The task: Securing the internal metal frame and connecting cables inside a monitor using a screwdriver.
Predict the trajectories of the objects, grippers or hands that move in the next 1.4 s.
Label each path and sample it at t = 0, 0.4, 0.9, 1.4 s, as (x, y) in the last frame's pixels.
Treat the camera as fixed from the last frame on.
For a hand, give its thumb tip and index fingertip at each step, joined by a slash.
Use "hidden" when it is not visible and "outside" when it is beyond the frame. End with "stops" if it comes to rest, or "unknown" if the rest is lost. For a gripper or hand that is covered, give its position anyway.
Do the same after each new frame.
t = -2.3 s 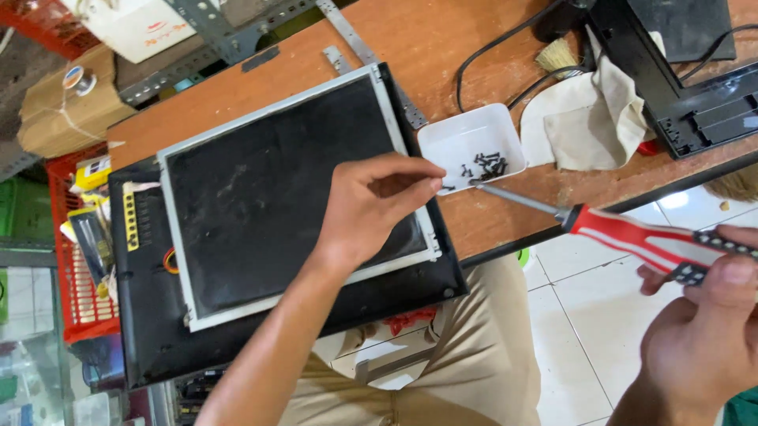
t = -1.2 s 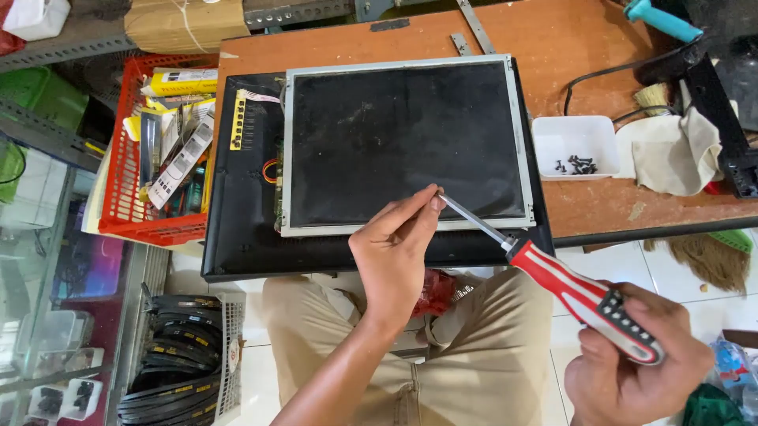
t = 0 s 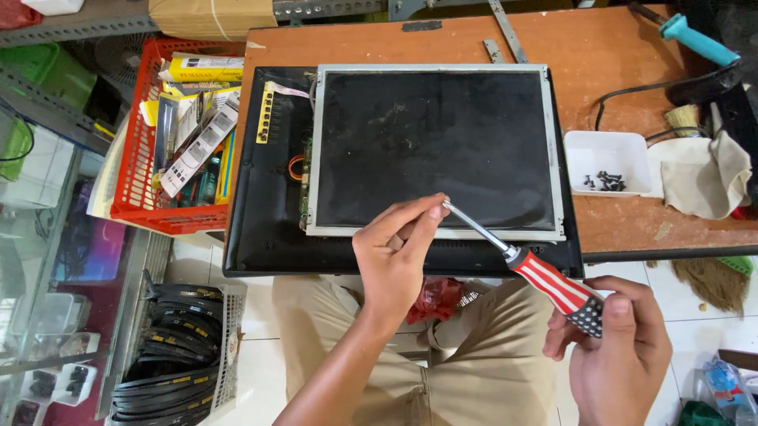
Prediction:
red and white flag-pattern screwdriver: (539, 275) (540, 275) (540, 285) (523, 278)
small black screw: (445, 202) (429, 217) (414, 241) (397, 236)
left hand: (439, 213)/(442, 198) (422, 222)/(430, 210) (409, 243)/(412, 231) (391, 237)/(391, 236)
right hand: (622, 298)/(591, 292) (622, 286)/(590, 284) (624, 294)/(597, 281) (592, 301)/(577, 277)

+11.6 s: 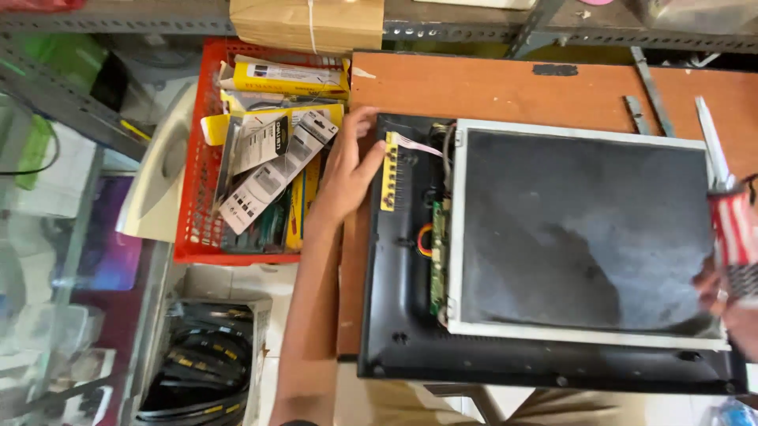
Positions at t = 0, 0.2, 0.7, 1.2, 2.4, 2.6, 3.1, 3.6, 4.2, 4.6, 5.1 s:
red and white flag-pattern screwdriver: (733, 222) (748, 280) (753, 293) outside (728, 287) (709, 285) outside outside outside (702, 198) outside
silver-framed LCD panel: (585, 232) (570, 229) (574, 231) (570, 228) (534, 235) (535, 236) (567, 245) (531, 224) (534, 229) (531, 230) (527, 225)
black plastic monitor housing: (551, 252) (548, 256) (573, 264) (580, 265) (580, 265) (580, 265) (573, 259) (538, 239) (529, 242) (519, 243) (510, 232)
white plastic screw tub: hidden (743, 256) (743, 256) (743, 256) (743, 256) (743, 256) (743, 257) outside outside stops
long perforated metal bracket: (655, 101) (655, 101) (655, 101) (655, 101) (655, 101) (655, 101) (655, 101) (655, 101) (655, 101) (649, 128) outside
left hand: (383, 143)/(375, 114) (376, 146)/(370, 125) (464, 260)/(450, 239) (457, 236)/(440, 219) (415, 250)/(410, 239) (421, 263)/(417, 248) (599, 387)/(618, 388) (543, 363)/(561, 371) (552, 368)/(559, 379) (555, 371)/(560, 379) (595, 408)/(597, 389)
right hand: (746, 281)/(705, 255) outside/(722, 299) (711, 305)/(717, 295) (746, 301)/(732, 290) (691, 301)/(695, 295) (691, 307)/(701, 300) (752, 314)/outside outside outside (693, 219)/(723, 216) outside

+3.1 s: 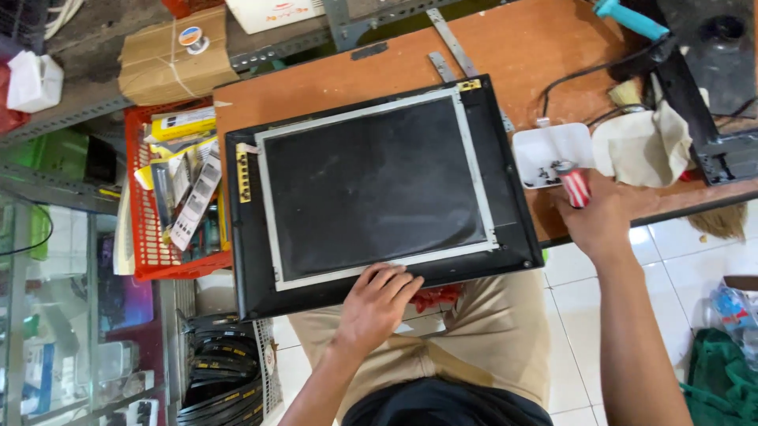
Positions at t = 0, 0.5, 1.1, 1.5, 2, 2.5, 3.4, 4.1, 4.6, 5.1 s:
red and white flag-pattern screwdriver: (572, 183) (613, 124) (542, 80) (505, 116) (619, 169) (476, 310) (544, 251) (515, 161) (479, 138) (476, 139)
silver-framed LCD panel: (373, 186) (352, 178) (349, 182) (347, 184) (344, 179) stops
black plastic monitor housing: (379, 195) (357, 187) (352, 193) (349, 195) (345, 187) stops
white plastic screw tub: (553, 154) (585, 101) (532, 54) (527, 71) stops
long perforated metal bracket: (464, 64) (464, 64) (464, 64) (468, 68) (504, 84) (425, 186) (493, 182) (469, 195) (446, 175) (447, 175)
left hand: (403, 282)/(419, 280) (374, 277)/(383, 279) (374, 278)/(376, 284) (378, 280)/(378, 284) (382, 294)/(387, 282) (439, 235)/(436, 214) (476, 270)/(467, 241) (467, 263)/(465, 247) (438, 231)/(440, 224) (447, 236)/(449, 223)
right hand: (562, 199)/(576, 181) (597, 133)/(611, 132) (537, 99)/(551, 93) (507, 135)/(522, 126) (551, 180)/(579, 185) (439, 300)/(454, 299) (485, 258)/(503, 260) (467, 189)/(493, 183) (448, 172)/(469, 161) (450, 170)/(464, 161)

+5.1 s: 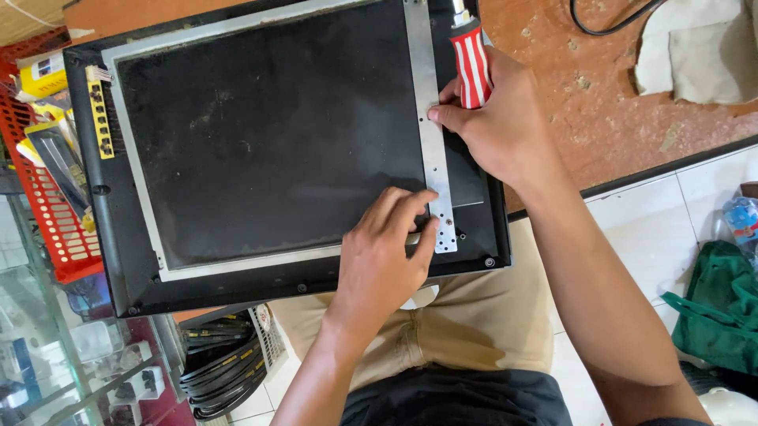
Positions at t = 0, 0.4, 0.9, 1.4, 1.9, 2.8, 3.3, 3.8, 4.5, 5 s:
red and white flag-pattern screwdriver: (469, 57) (477, 57) (479, 74) (531, 50) (536, 49) (537, 49) (538, 51) (455, 79) (554, 86) (575, 87)
long perforated metal bracket: (429, 116) (428, 111) (433, 106) (432, 110) (433, 111) (443, 108) (443, 107) (441, 111) (489, 90) (484, 111)
left hand: (431, 218)/(434, 200) (456, 246)/(448, 222) (457, 243)/(446, 221) (447, 247)/(441, 223) (449, 246)/(441, 223) (464, 241)/(455, 219) (463, 240)/(453, 221) (467, 240)/(467, 218) (509, 246)/(487, 211) (498, 244)/(461, 205)
right hand: (431, 112)/(452, 96) (434, 114)/(450, 94) (440, 113)/(452, 90) (470, 97)/(469, 90) (473, 94)/(472, 90) (475, 93)/(477, 97) (476, 93)/(472, 94) (415, 139)/(451, 114) (493, 114)/(519, 106) (513, 100)/(515, 108)

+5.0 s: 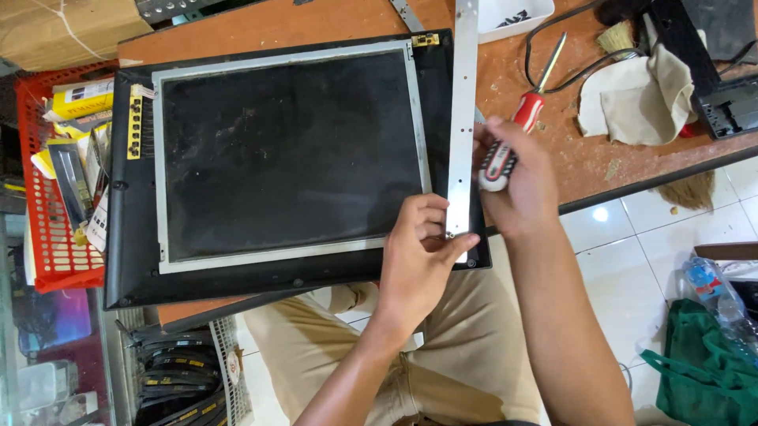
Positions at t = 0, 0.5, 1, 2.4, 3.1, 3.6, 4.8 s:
red and white flag-pattern screwdriver: (528, 111) (557, 109) (493, 111) (484, 249) (477, 242) (460, 200) (477, 167)
long perforated metal bracket: (462, 124) (483, 131) (449, 148) (435, 144) (438, 149) stops
left hand: (476, 237)/(445, 208) (412, 234)/(406, 194) (432, 242)/(446, 219) (418, 245)/(431, 209) (398, 137)/(402, 101) (392, 45)/(398, 45) (384, 53)/(396, 53)
right hand: (484, 119)/(486, 128) (484, 131)/(518, 131) (459, 154)/(475, 143) (448, 261)/(475, 244) (444, 261)/(463, 231) (441, 215)/(460, 189) (447, 190)/(458, 178)

